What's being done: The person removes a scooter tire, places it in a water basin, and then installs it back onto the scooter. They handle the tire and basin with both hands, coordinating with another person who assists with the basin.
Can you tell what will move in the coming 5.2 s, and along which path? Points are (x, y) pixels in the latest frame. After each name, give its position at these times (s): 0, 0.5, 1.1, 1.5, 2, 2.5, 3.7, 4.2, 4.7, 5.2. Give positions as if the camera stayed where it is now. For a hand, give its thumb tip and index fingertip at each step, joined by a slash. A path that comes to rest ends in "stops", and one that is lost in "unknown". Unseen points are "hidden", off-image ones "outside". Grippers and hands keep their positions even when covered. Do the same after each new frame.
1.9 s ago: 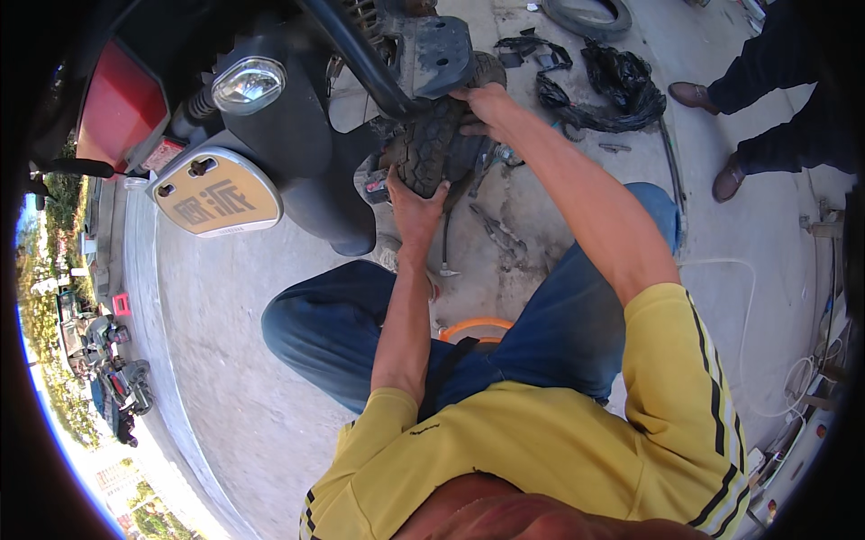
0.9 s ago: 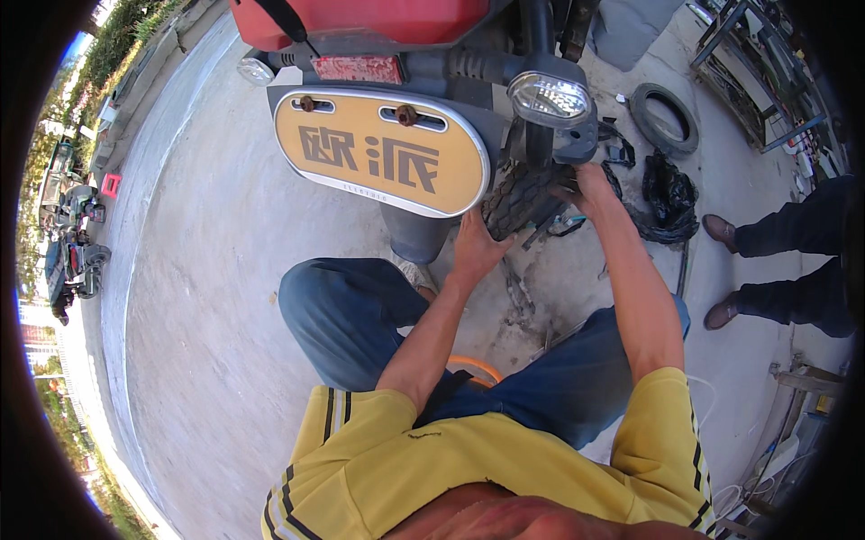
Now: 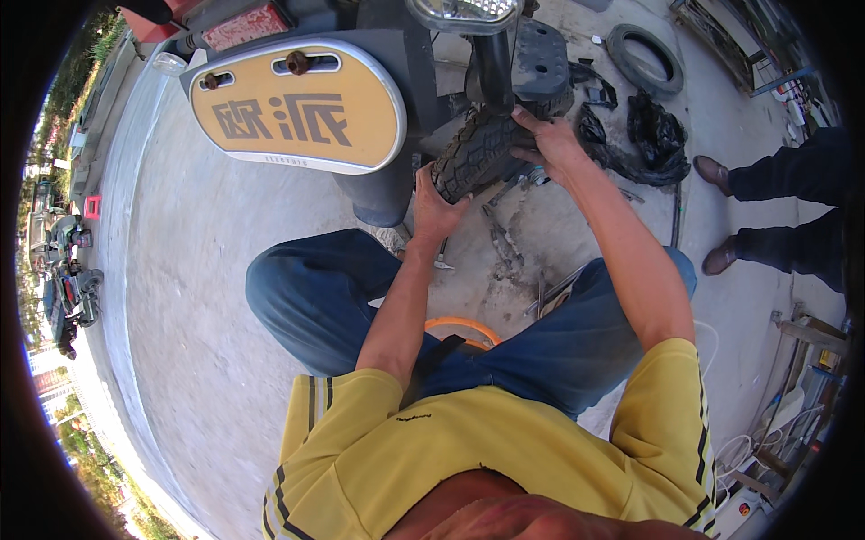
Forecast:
left hand: (468, 195)/(433, 162) (457, 200)/(426, 163) (460, 190)/(421, 149) (459, 186)/(427, 152) (460, 187)/(424, 152) (469, 186)/(426, 146) (469, 186)/(435, 147) (462, 180)/(449, 163) (346, 181)/(305, 146) (124, 185)/(83, 208)
right hand: (511, 109)/(511, 111) (495, 118)/(498, 119) (485, 122)/(489, 124) (482, 117)/(487, 119) (484, 115)/(490, 115) (489, 110)/(496, 114) (508, 107)/(514, 116) (538, 134)/(565, 77) (518, 144)/(544, 88) (513, 149)/(536, 84)

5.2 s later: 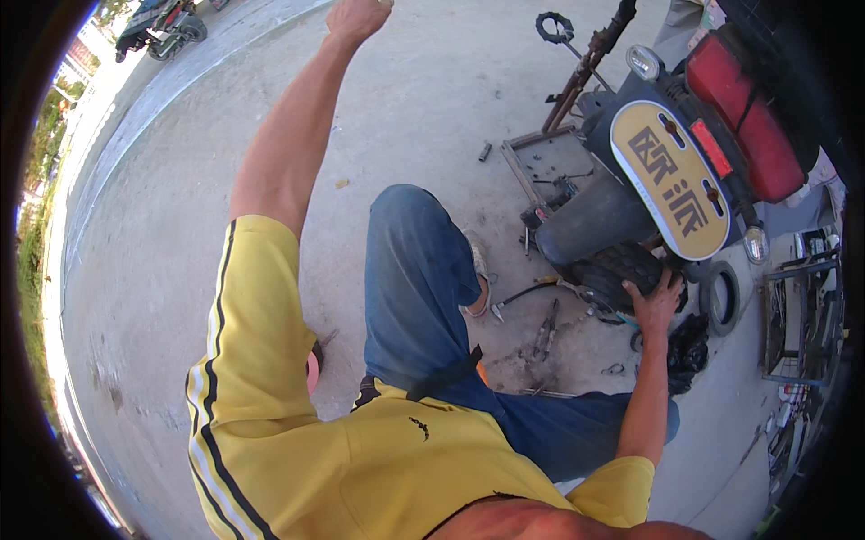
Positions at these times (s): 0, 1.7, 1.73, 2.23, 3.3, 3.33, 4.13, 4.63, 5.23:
scooter wheel with black treaded tire: (624, 277) hidden hidden hidden (629, 290) (621, 280) (606, 266) (613, 271) (614, 273)
cordless impact wrench: (547, 207) (536, 155) (536, 153) (524, 153) stops
metal socket and bar tools: hidden (538, 244) (538, 244) (546, 234) (535, 326) stops
left hand: (387, 1)/outside (536, 156)/(521, 157) (532, 153)/(516, 154) (550, 241)/(540, 223) (497, 261)/(499, 257) (485, 242)/(486, 232) outside outside (417, 65)/(399, 15)

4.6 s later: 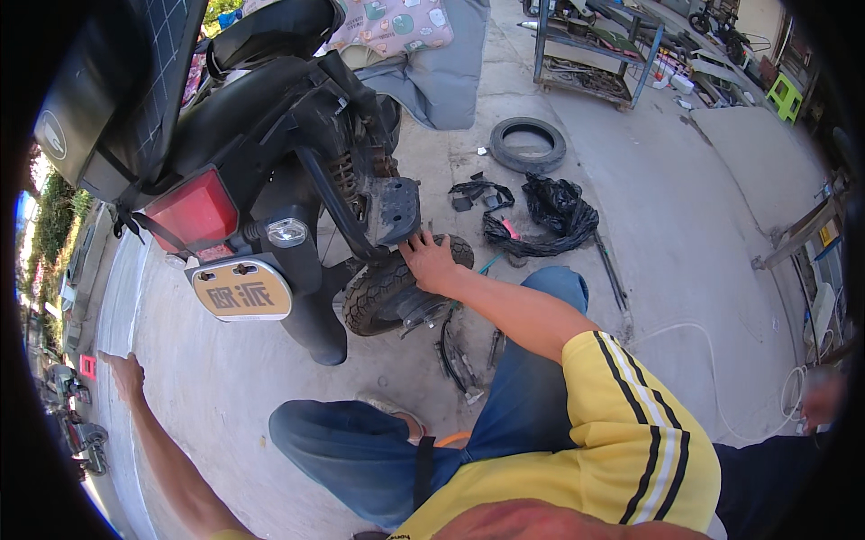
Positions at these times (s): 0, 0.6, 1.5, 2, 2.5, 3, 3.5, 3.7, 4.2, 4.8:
scooter wheel with black treaded tire: (401, 288) (405, 287) (391, 295) (389, 301) (382, 305) (394, 301) (398, 297) (399, 296) (407, 292) (402, 284)
left hand: (120, 359)/(90, 356) (175, 365)/(140, 352) (316, 340)/(328, 333) (336, 331)/(329, 318) (314, 325)/(314, 314) (327, 320)/(328, 311) (384, 337)/(350, 310) (388, 333)/(354, 305) (395, 331)/(361, 300) (366, 335)/(327, 312)
right hand: (417, 283)/(396, 241) (430, 278)/(406, 233) (401, 302)/(389, 255) (396, 309)/(383, 264) (414, 311)/(398, 273) (437, 292)/(417, 264) (449, 283)/(432, 244) (443, 287)/(422, 239) (441, 289)/(422, 238) (413, 273)/(409, 243)

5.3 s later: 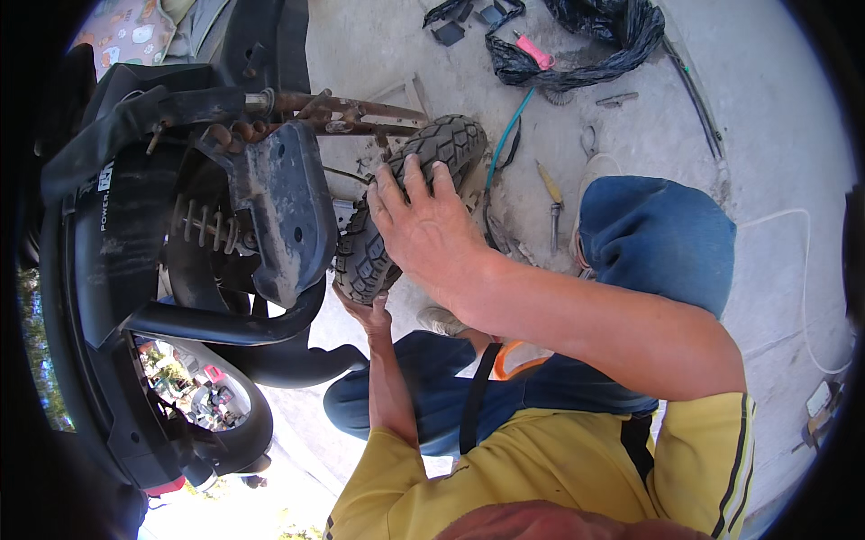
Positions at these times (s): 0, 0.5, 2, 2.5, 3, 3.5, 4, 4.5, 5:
scooter wheel with black treaded tire: (403, 209) (404, 207) (406, 207) (420, 179) (433, 175) (415, 191) (416, 193) (421, 185) (429, 178)
left hand: (383, 293)/(337, 271) (384, 290)/(335, 273) (421, 256)/(374, 253) (454, 272)/(417, 264) (458, 270)/(419, 257) (453, 285)/(411, 269) (454, 306)/(422, 288) (455, 297)/(430, 285) (441, 294)/(435, 295)
right hand: (404, 231)/(377, 186) (410, 226)/(385, 177) (443, 178)/(381, 120) (443, 165)/(386, 107) (459, 149)/(396, 102) (452, 164)/(380, 105) (450, 157)/(379, 111) (457, 140)/(385, 104) (465, 122)/(381, 90)

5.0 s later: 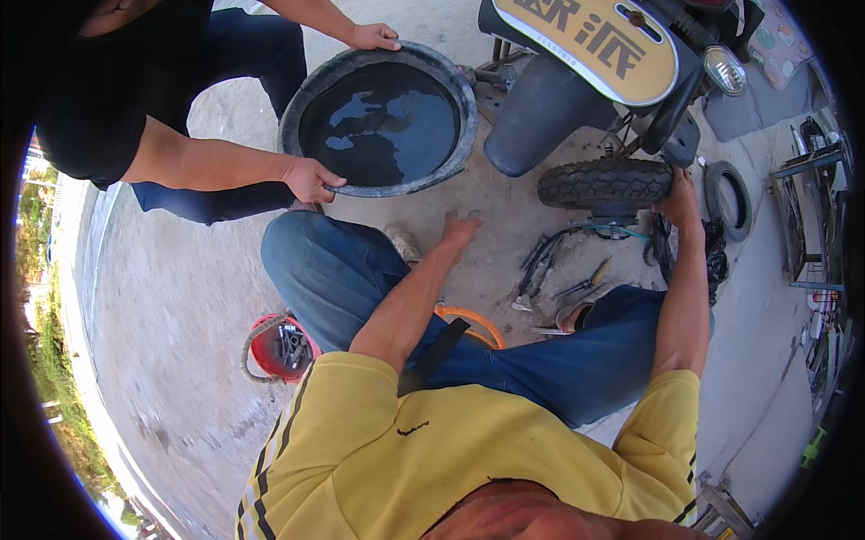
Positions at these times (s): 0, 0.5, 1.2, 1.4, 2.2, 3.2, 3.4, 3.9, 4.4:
scooter wheel with black treaded tire: (605, 186) (605, 185) (606, 185) (608, 186) (618, 194) (620, 205) (624, 213) (618, 206) (606, 206)
round black water basin: (378, 119) (422, 157) (450, 165) (457, 164) (469, 165) (477, 162) stops
left hand: (480, 219)/(457, 213) (414, 209)/(407, 213) (448, 226)/(432, 225) (454, 228)/(441, 227) (469, 231)/(452, 234) (561, 191)/(575, 201) (568, 198)/(582, 208) (555, 191)/(571, 196) (525, 180)/(538, 185)
right hand: (658, 207)/(670, 153) (655, 205)/(668, 153) (654, 207)/(665, 155) (659, 206)/(667, 157) (665, 207)/(675, 159) (679, 186)/(689, 170) (673, 173)/(681, 194) (672, 173)/(671, 183) (675, 198)/(670, 199)

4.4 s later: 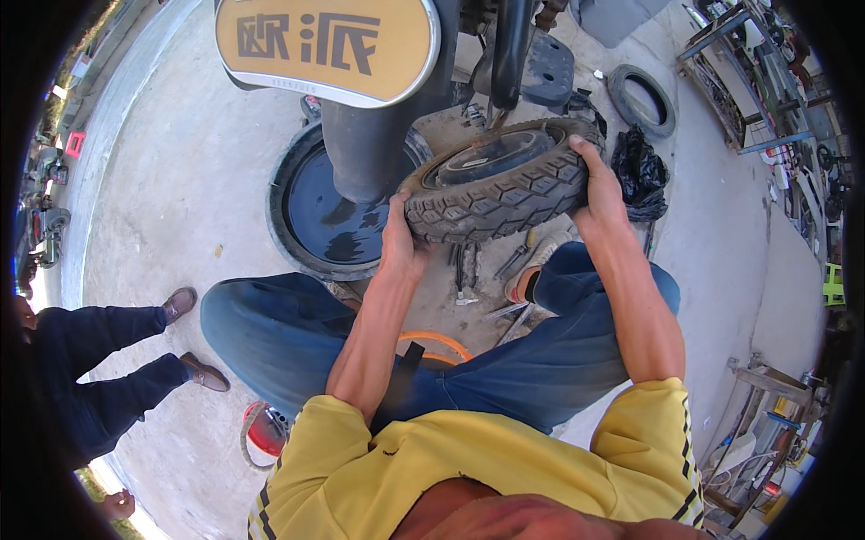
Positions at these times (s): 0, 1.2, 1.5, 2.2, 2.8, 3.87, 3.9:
scooter wheel with black treaded tire: (497, 181) (483, 182) (466, 178) (474, 166) (460, 171) (431, 179) (430, 179)
left hand: (404, 191)/(422, 187) (385, 164)/(409, 165) (374, 151)/(401, 155) (382, 140)/(399, 144) (354, 161)/(377, 161) (326, 178)/(359, 169) (326, 179)/(359, 169)
right hand: (571, 142)/(568, 142) (559, 148)/(549, 153) (548, 148)/(539, 154) (558, 130)/(546, 142) (542, 123)/(529, 133) (507, 129)/(497, 138) (507, 130)/(497, 138)

